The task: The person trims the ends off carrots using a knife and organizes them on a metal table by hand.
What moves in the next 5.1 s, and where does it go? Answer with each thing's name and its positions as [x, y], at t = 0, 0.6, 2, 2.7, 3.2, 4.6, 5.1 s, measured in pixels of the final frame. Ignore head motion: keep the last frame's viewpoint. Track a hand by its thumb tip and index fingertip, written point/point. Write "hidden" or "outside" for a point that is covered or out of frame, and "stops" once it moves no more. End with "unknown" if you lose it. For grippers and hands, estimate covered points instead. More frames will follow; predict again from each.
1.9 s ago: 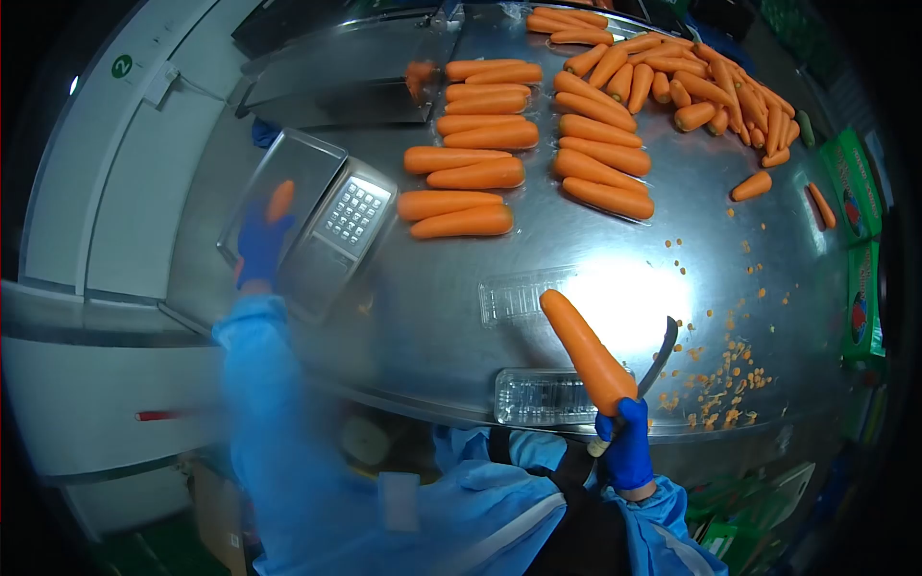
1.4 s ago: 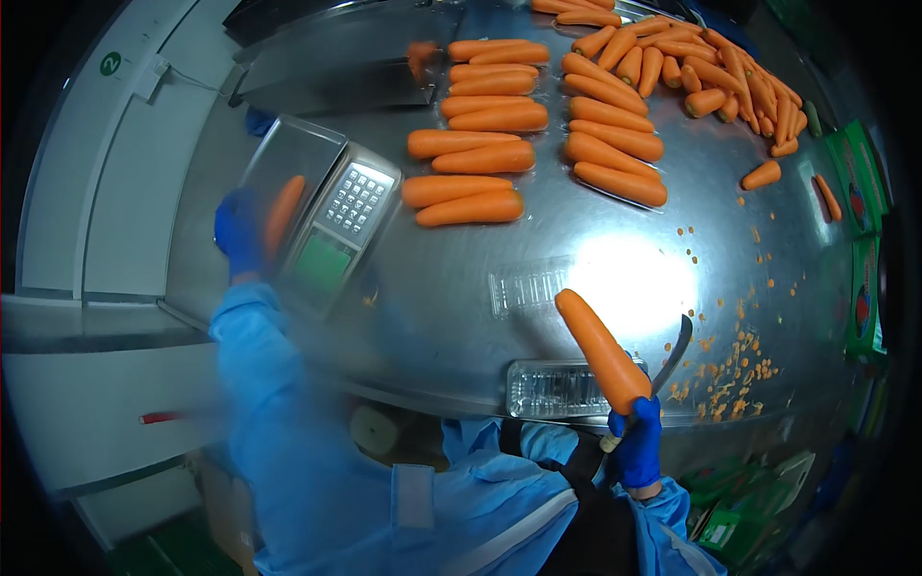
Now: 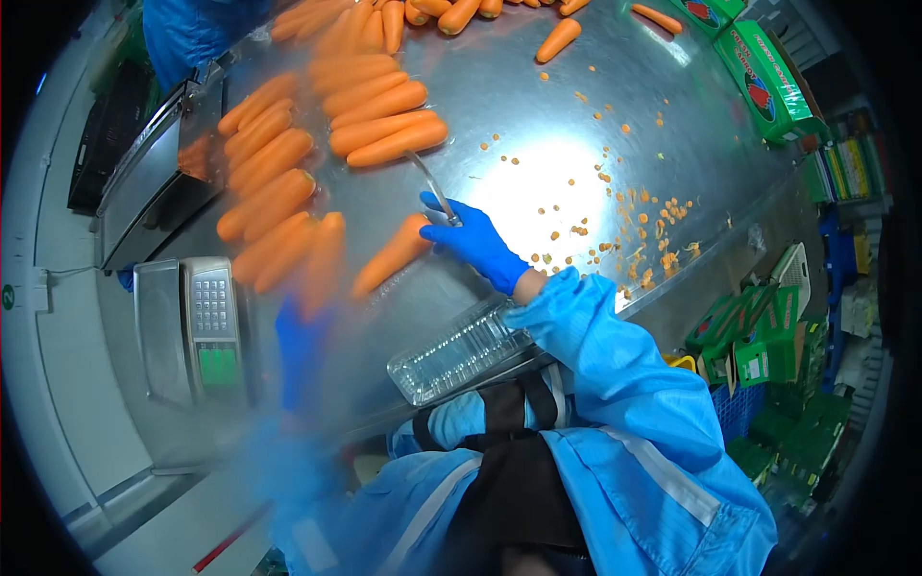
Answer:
curved knife: [436, 192] hidden [721, 282] [656, 288] [643, 317] [618, 214] [660, 225]
long carrot: [323, 266] [639, 322] hidden hidden hidden hidden hidden
short carrot: [558, 39] [558, 39] [555, 43] [613, 283] [611, 331] [566, 276] [424, 266]
left hand: [337, 305]/[306, 278] [551, 319]/[557, 277] [558, 46]/[546, 34] [646, 268]/[629, 253] [635, 322]/[630, 301] [590, 292]/[585, 253] [455, 266]/[432, 243]
right hand: [426, 232]/[425, 202] [668, 312]/[652, 298] [710, 289]/[709, 282] [668, 299]/[677, 289] [661, 307]/[663, 297] [608, 248]/[600, 241] [636, 245]/[628, 252]

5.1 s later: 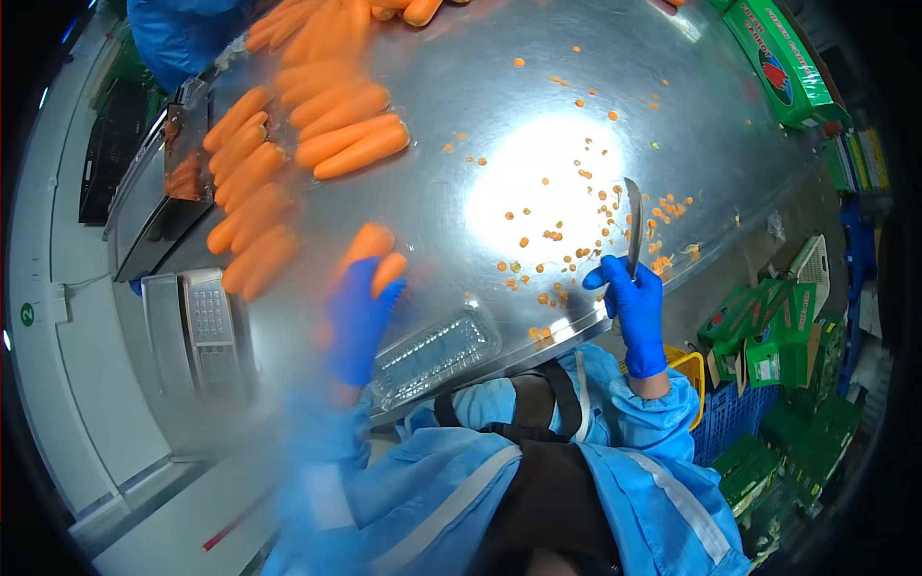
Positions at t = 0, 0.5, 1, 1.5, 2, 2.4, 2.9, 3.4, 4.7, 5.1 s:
curved knife: [634, 238] [602, 261] stops
large carrot: [362, 255] [355, 244] [350, 250] [350, 248] [348, 250] [343, 260] [286, 281] stops
short carrot: [375, 285] [359, 273] [348, 283] [345, 284] [340, 288] [344, 291] [288, 307] stops
clear plastic tray: [367, 288] [346, 271] [343, 274] [342, 273] [342, 276] [337, 283] [283, 298] stops
clear plastic tray: [429, 360] [429, 360] [429, 360] [429, 360] [429, 360] [429, 360] [429, 360] [429, 360] [443, 357] [443, 347]
left hand: [405, 284]/[381, 262] [384, 268]/[348, 237] [378, 253]/[364, 217] [392, 247]/[354, 212] [401, 260]/[353, 213] [375, 300]/[331, 250] [311, 306]/[270, 274] [432, 347]/[424, 326] [422, 350]/[419, 331] [411, 349]/[410, 340]
right hand: [602, 262]/[596, 268] [584, 280]/[580, 280] [583, 286]/[579, 288] [582, 286]/[579, 289] [587, 288]/[582, 289] stops

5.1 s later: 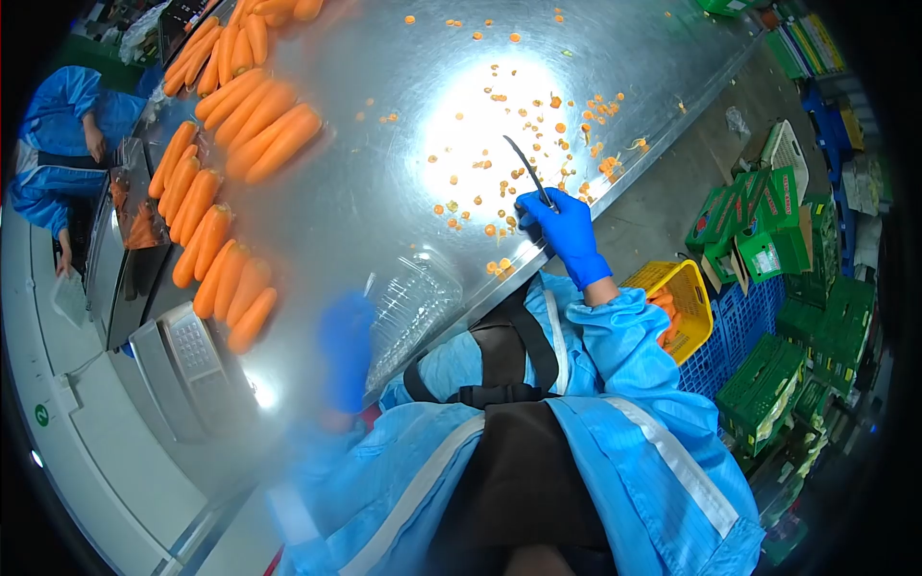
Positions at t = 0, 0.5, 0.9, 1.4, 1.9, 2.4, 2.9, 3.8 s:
curved knife: [533, 176] [488, 173] [444, 202] [593, 122] [585, 64] [623, 63] stops
clear plastic tray: [401, 305] [325, 233] [337, 227] hidden hidden hidden hidden hidden
left hand: [366, 314]/[362, 306] [299, 245]/[292, 238] [308, 250]/[287, 231] [349, 161]/[334, 142] [498, 127]/[475, 88] [402, 47]/[376, 36] [395, 49]/[371, 37] [395, 49]/[367, 35]
right hand: [528, 200]/[524, 202] [493, 214]/[496, 183] [464, 220]/[449, 196] [600, 156]/[607, 134] [616, 79]/[608, 56] [611, 18]/[599, 4] outside outside

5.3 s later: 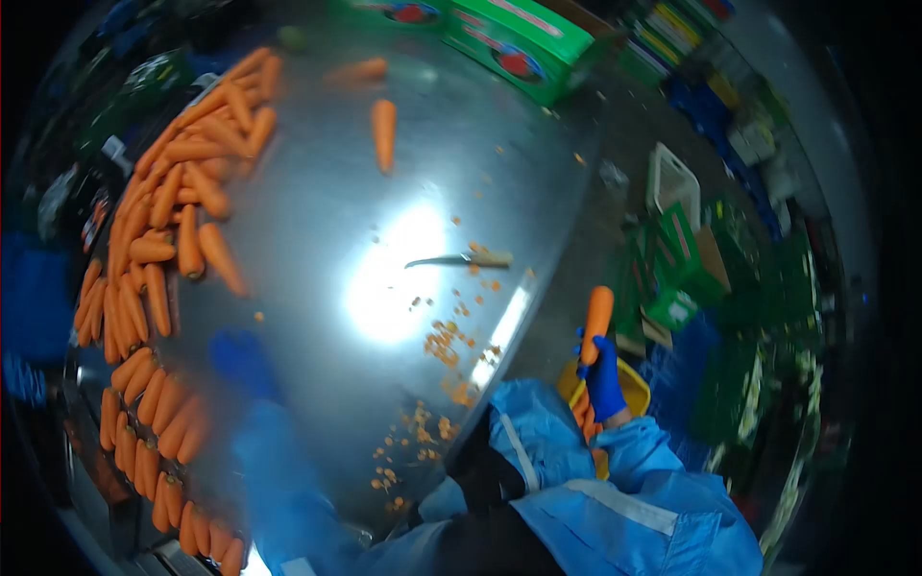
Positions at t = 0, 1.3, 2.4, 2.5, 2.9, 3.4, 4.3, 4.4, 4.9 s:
thick tapered carrot: [189, 240] [189, 240] [423, 198] [517, 181] [618, 392] hidden hidden hidden hidden
pile of carrots: [180, 170] [180, 170] [180, 170] [180, 170] [180, 170] [180, 170] [180, 170] [180, 170] [218, 173]
left hand: [247, 337]/[227, 330] [241, 342]/[223, 334] [241, 336]/[224, 327] [238, 340]/[223, 331] [239, 337]/[224, 328] [239, 344]/[225, 336] [121, 223]/[112, 221] [127, 202]/[116, 199] [154, 165]/[151, 165]
right hand: [598, 338]/[583, 333] [533, 171]/[522, 166] [436, 206]/[429, 201] [525, 208]/[523, 206] [629, 374]/[622, 375] [613, 281]/[608, 279] [249, 27]/[254, 19] [242, 40]/[247, 30] [225, 86]/[231, 81]

